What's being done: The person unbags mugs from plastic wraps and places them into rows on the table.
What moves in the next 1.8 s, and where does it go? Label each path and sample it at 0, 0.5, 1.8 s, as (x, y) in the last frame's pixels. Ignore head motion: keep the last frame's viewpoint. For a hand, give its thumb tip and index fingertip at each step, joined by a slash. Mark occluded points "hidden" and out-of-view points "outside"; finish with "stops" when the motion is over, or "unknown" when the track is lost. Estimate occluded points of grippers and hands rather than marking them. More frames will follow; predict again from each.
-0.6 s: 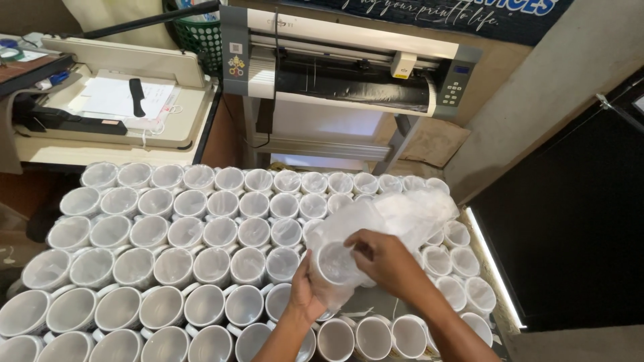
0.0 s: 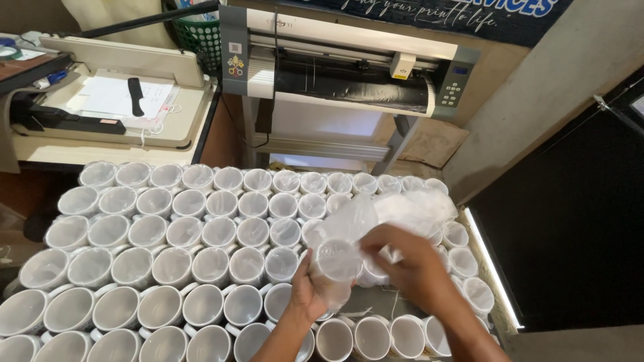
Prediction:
white ceramic mug: (335, 270) (340, 282) (343, 287)
clear plastic bag: (344, 236) (340, 252) (346, 263)
left hand: (308, 249)/(337, 247) (317, 252)/(343, 247) (322, 256)/(354, 262)
right hand: (367, 262)/(364, 251) (344, 264)/(352, 230) (354, 258)/(343, 245)

